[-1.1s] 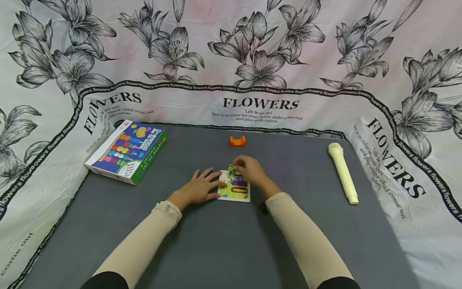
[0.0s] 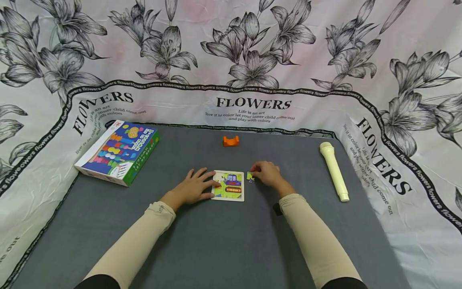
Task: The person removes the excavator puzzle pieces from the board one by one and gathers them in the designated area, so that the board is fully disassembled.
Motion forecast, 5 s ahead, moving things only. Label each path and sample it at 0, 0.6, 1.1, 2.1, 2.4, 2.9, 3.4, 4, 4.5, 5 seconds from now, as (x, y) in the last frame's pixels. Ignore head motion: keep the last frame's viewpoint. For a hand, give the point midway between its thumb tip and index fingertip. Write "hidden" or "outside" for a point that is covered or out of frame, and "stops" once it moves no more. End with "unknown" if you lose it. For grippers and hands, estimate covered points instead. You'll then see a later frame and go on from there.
green and purple top-edge puzzle piece: (229, 177) (229, 177) (228, 177) (227, 175) (228, 173) (253, 171) (260, 176) (259, 176) hidden hidden
right hand: (254, 172) (233, 173) (230, 175) (231, 172) (233, 170) (257, 169) (263, 173) (262, 173) (243, 173) (239, 176)

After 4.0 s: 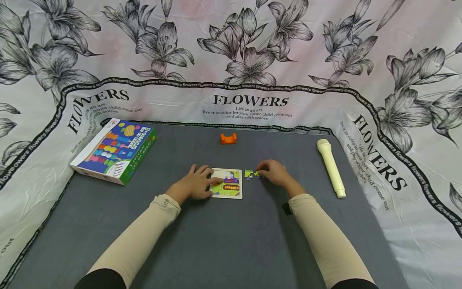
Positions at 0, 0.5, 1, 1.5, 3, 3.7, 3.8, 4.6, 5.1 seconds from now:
purple and green top-right corner puzzle piece: (235, 175) (235, 175) (236, 175) (236, 173) (274, 176) (270, 174) (271, 174) stops
left hand: (223, 186) (231, 189) (233, 189) (233, 189) (232, 191) (225, 182) (224, 182) (219, 182) (218, 179)
right hand: (260, 170) (240, 171) (237, 174) (237, 172) (276, 171) (268, 168) (262, 167) (221, 179) (220, 179)

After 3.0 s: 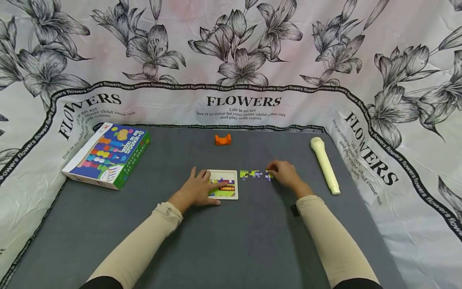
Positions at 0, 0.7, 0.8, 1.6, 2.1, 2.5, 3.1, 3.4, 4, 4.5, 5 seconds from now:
green puzzle piece with orange bucket: hidden (213, 184) (213, 184) (213, 184) (213, 183) (214, 182) (213, 181) (215, 177) (243, 180) (244, 184) (243, 184)
left hand: (227, 192) (220, 183) (219, 183) (214, 183) stops
right hand: (271, 170) (263, 167) (256, 167) (216, 181) (215, 180) (216, 180) (216, 177) (221, 175) (246, 176) (246, 180) (241, 178)

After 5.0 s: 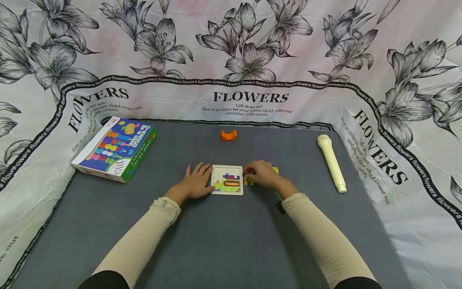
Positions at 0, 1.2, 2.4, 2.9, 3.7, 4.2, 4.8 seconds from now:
purple and red center puzzle piece: (227, 179) (227, 179) (228, 178) (227, 177) (228, 175) (229, 175) (256, 171)
right hand: (247, 175) (229, 177) (229, 174) (228, 174) (230, 174) (232, 173) (256, 167)

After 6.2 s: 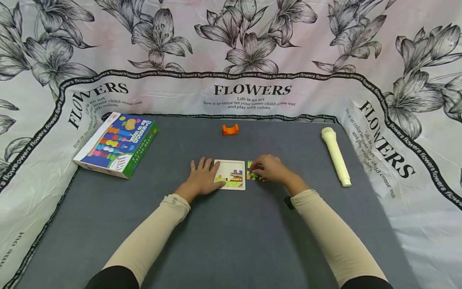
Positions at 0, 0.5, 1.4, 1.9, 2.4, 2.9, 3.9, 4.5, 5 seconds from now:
right hand: (254, 170) (240, 173) stops

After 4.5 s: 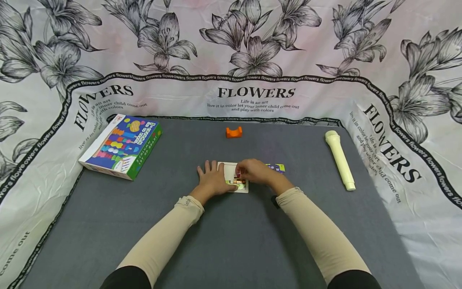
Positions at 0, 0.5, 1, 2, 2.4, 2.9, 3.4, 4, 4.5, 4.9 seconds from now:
purple and red right-edge puzzle piece: (240, 174) (240, 173) (238, 171) (280, 177) stops
right hand: (241, 176) (243, 174) (241, 173) (282, 177) (279, 175) (241, 176) (226, 182) (225, 181) (225, 178) (227, 176)

